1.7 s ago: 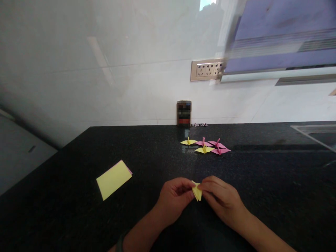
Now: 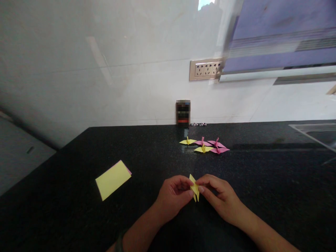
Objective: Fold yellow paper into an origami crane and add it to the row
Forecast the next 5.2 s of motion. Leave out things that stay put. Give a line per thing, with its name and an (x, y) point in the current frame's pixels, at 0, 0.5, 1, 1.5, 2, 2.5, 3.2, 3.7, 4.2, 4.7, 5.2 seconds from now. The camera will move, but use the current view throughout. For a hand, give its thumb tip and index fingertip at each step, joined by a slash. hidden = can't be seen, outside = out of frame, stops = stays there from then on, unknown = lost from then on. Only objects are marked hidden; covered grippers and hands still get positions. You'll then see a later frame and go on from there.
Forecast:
yellow origami crane: (195, 188) (193, 188) (193, 191) (193, 191) (193, 192) (192, 190) (193, 187) (192, 190) (196, 188) (192, 183) (191, 181)
left hand: (197, 193)/(196, 188) (195, 192)/(195, 187) (194, 188)/(193, 192) (192, 186)/(189, 189) (193, 187)/(189, 184) (190, 186)/(187, 184) (195, 188)/(192, 195) (195, 189)/(191, 197) (195, 190)/(194, 196) (188, 180)/(187, 183) (189, 180)/(191, 183)
right hand: (201, 188)/(195, 187) (202, 193)/(192, 190) (200, 189)/(198, 195) (197, 184)/(198, 193) (197, 183)/(197, 192) (195, 182)/(194, 186) (195, 188)/(197, 195) (194, 191)/(196, 199) (198, 186)/(196, 188) (198, 185)/(201, 192) (196, 190)/(199, 198)

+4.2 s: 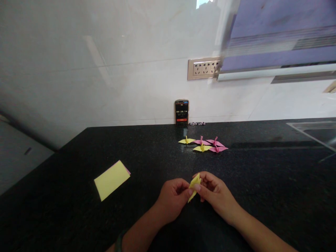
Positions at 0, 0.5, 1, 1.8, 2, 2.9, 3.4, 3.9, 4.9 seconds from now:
yellow origami crane: (194, 187) (190, 182) (189, 180) (191, 186) (191, 189) (190, 196) (190, 197) (191, 198) (190, 195)
left hand: (194, 189)/(193, 195) (186, 179)/(186, 182) (187, 179)/(190, 182) (190, 184)/(191, 182) (192, 187)/(194, 185) (194, 186)/(196, 193) (194, 185)/(197, 196) (195, 186)/(199, 196) (197, 192)/(196, 195)
right hand: (196, 185)/(195, 187) (196, 184)/(200, 191) (194, 189)/(198, 197) (195, 185)/(195, 188) (197, 185)/(195, 188) (195, 190)/(195, 191) (197, 188)/(196, 195) (198, 191)/(197, 195) (202, 193)/(197, 196)

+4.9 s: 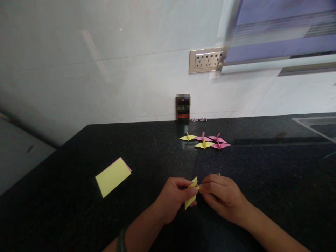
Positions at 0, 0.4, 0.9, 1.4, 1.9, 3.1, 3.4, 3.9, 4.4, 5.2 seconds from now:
yellow origami crane: (192, 193) (191, 190) (189, 190) (187, 186) (189, 190) (195, 179) (193, 183) (198, 189) stops
left hand: (199, 190)/(199, 193) (196, 185)/(197, 191) (196, 186)/(194, 191) (193, 180)/(192, 187) (195, 185)/(195, 191) (193, 181)/(188, 174) (195, 185)/(192, 179) (196, 186)/(199, 204) (193, 186)/(197, 202) (193, 188)/(199, 205)
right hand: (204, 191)/(200, 195) (204, 192)/(197, 192) (203, 195)/(197, 194) (204, 194)/(198, 194) (201, 192)/(198, 198) (207, 171)/(202, 166) (205, 185)/(196, 183) (198, 186)/(202, 195) (202, 184)/(203, 199) (203, 185)/(204, 197)

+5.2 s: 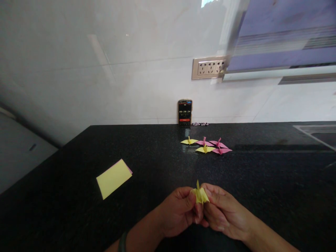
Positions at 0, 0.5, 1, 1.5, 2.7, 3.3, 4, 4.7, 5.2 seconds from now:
yellow origami crane: (200, 195) (200, 196) (200, 194) (200, 188) (199, 186) (198, 192) (199, 194) (201, 189) (200, 186)
left hand: (195, 193)/(200, 210) (195, 194)/(199, 210) (194, 193)/(201, 211) (187, 182)/(187, 193) (189, 182)/(190, 196) (174, 173)/(188, 197) (192, 193)/(193, 201) (189, 187)/(185, 197) (191, 189)/(188, 198)
right hand: (204, 190)/(205, 203) (205, 189)/(205, 202) (205, 189)/(205, 202) (206, 185)/(207, 194) (211, 181)/(213, 195) (207, 184)/(218, 201) (205, 189)/(207, 200) (214, 181)/(217, 195) (224, 168)/(210, 171)

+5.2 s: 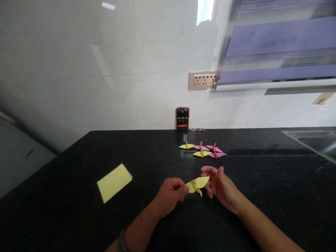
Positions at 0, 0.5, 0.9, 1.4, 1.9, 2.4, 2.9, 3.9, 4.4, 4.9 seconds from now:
yellow origami crane: (196, 185) (193, 183) (194, 180) (186, 170) (185, 171) (188, 166) (173, 171) (182, 151) (179, 151) hidden
left hand: (189, 187)/(186, 195) (189, 181)/(190, 191) (187, 179)/(188, 189) (176, 167)/(179, 178) (173, 166)/(175, 177) (165, 162)/(174, 175) (170, 166)/(170, 175) (149, 160)/(151, 168) (145, 160)/(147, 168) (145, 161)/(147, 169)
right hand: (217, 168)/(205, 171) (198, 179)/(199, 187) (201, 172)/(205, 183) (195, 163)/(199, 175) (195, 165)/(199, 177) (199, 164)/(199, 176) (195, 167)/(194, 178) (188, 147)/(191, 152) (186, 148)/(188, 145) unknown

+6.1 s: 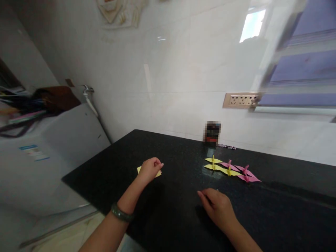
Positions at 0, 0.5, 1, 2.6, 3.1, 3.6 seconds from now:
yellow square paper sheet: (156, 173) hidden hidden (224, 184) (208, 187) (209, 188)
right hand: (201, 195)/(202, 200) (208, 190)/(209, 196) (209, 189)/(209, 196) (236, 181)/(232, 187) (226, 198)/(217, 193) (224, 196)/(222, 194)

